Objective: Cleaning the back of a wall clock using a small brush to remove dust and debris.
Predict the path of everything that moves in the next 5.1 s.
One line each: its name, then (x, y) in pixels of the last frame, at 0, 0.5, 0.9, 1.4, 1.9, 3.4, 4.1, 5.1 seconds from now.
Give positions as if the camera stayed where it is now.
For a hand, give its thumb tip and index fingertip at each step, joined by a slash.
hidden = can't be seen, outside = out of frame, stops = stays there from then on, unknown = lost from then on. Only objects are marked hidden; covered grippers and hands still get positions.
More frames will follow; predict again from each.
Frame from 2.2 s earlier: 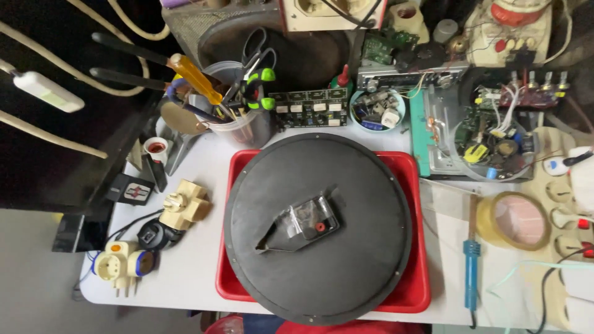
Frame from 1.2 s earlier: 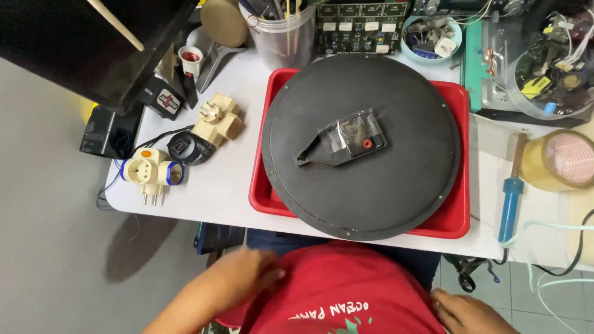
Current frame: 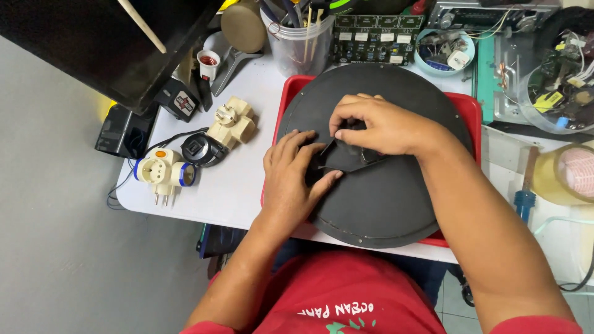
strip of clear tape: (351, 137) (369, 136) (374, 129) (386, 120) (409, 108) (415, 114) (417, 109) (426, 103)
left hand: (341, 173)/(323, 147) (340, 173)/(323, 147) (338, 174)/(322, 148) (340, 175)/(323, 148) (339, 175)/(324, 148) (423, 105)/(422, 105) (378, 170)/(362, 126) (384, 167)/(360, 125)
right hand: (339, 138)/(338, 136) (362, 121)/(357, 126) (372, 114)/(368, 116) (390, 98)/(386, 100) (429, 77)/(425, 75) (445, 90)/(426, 93) (437, 93)/(438, 95) (463, 76)/(465, 78)

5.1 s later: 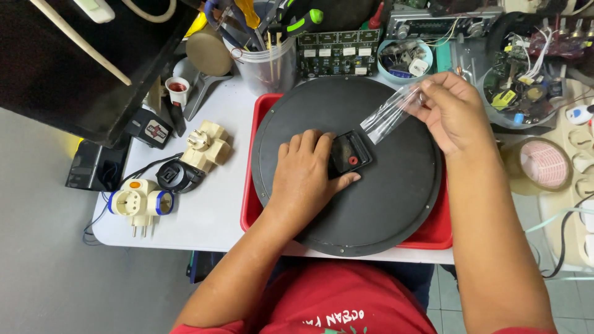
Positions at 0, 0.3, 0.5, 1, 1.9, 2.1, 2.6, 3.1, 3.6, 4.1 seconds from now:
strip of clear tape: (394, 111) (399, 108) (430, 83) (427, 106) (419, 124) (424, 110) (420, 98) (394, 119) (389, 133) (388, 135)
left hand: (358, 178)/(331, 139) (359, 178)/(331, 139) (358, 179)/(330, 140) (352, 185)/(330, 132) (378, 135)/(377, 132) (384, 113)/(383, 112) (379, 108)/(378, 107) (362, 104)/(364, 100) (362, 113)/(359, 113) (363, 113)/(361, 113)
right hand: (423, 84)/(425, 86) (433, 81)/(434, 84) (474, 63)/(475, 64) (480, 79)/(468, 81) (478, 104)/(464, 102) (488, 98)/(484, 92) (477, 93)/(476, 86) (426, 150)/(419, 144) (415, 165)/(410, 162) (415, 168)/(408, 164)

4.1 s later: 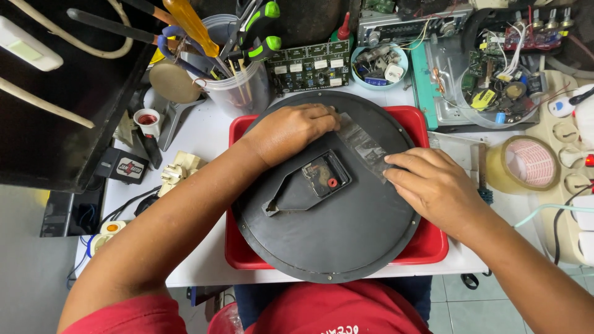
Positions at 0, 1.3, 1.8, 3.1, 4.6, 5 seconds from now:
strip of clear tape: (364, 148) (364, 151) (362, 152) (362, 153) (348, 158) (348, 159)
left hand: (335, 127)/(334, 127) (326, 127)/(330, 129) (326, 127)/(330, 128) (329, 128)/(331, 127) (323, 123)/(323, 123) (326, 119)/(324, 116)
right hand: (395, 178)/(388, 175) (394, 185)/(387, 178) (394, 185)/(387, 178) (393, 185)/(389, 180) (347, 113)/(347, 108) (349, 110)/(346, 110)

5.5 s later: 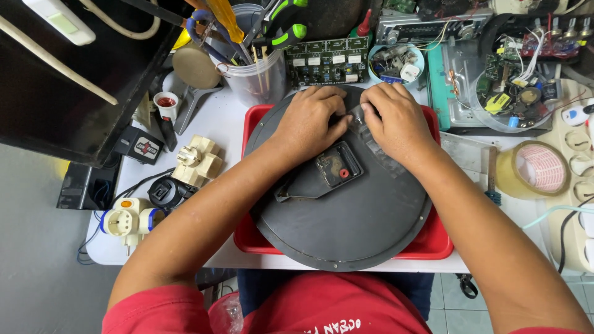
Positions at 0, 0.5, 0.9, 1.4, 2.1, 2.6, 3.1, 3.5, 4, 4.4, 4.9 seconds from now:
left hand: (349, 119)/(342, 116) (349, 117)/(344, 115) (349, 117)/(343, 115) (348, 120)/(342, 118) (345, 116)/(338, 115) (344, 116)/(336, 115) (342, 115)/(335, 113) (365, 120)/(344, 88) (353, 103)/(340, 87) (348, 100)/(340, 86) (348, 113)/(339, 86)
right hand: (367, 104)/(363, 103) (391, 109)/(380, 103) (378, 143)/(366, 142) (364, 162)/(358, 137) (357, 139)/(354, 131) (352, 128)/(353, 129) (370, 182)/(362, 144) (370, 186)/(363, 144) (375, 168)/(366, 145) (368, 153)/(356, 131) (404, 187)/(395, 165)

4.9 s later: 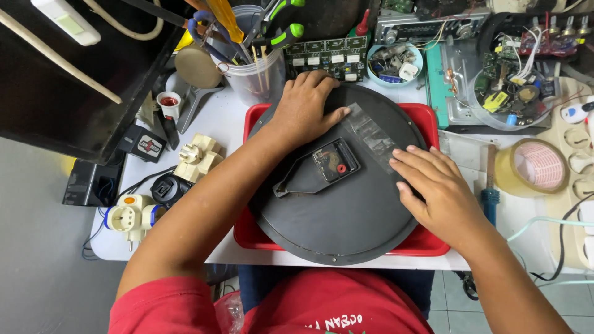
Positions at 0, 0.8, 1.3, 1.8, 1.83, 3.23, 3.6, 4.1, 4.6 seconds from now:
round black wall clock: (338, 173) (338, 173) (338, 173) (338, 173) (338, 173) (338, 173) (338, 173) (334, 170) (321, 173)
left hand: (346, 111)/(336, 85) (340, 112)/(348, 93) (260, 165)/(259, 142) (250, 208)/(245, 210) (251, 208)/(247, 209) (233, 217)/(234, 205) (221, 208)/(230, 204) (233, 167)/(239, 154) (206, 178)/(218, 160)
right hand: (400, 184)/(391, 162) (406, 195)/(400, 171) (400, 211)/(394, 202) (426, 262)/(417, 255) (426, 261)/(417, 255) (438, 161)/(430, 147) (448, 181)/(440, 168) (430, 163)/(421, 163) (436, 158)/(422, 151)

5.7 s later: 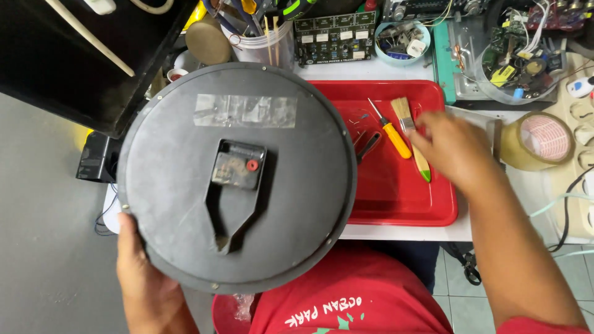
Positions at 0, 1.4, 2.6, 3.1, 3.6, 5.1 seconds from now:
round black wall clock: (238, 177) (292, 153) (322, 145) (325, 183) (297, 161) (295, 159)
small wooden brush with green tip: (411, 137) (447, 134) (415, 72) (343, 66) (434, 81) (416, 141)
left hand: (123, 215)/(147, 188) (244, 227)/(247, 197) (188, 245)/(267, 203) (251, 228)/(271, 226) (254, 219)/(276, 212) (264, 224)/(269, 203)
right hand: (409, 129)/(416, 132) (422, 182)/(432, 158) (397, 83)/(413, 82) (336, 78)/(342, 80) (438, 88)/(429, 79) (416, 148)/(407, 138)

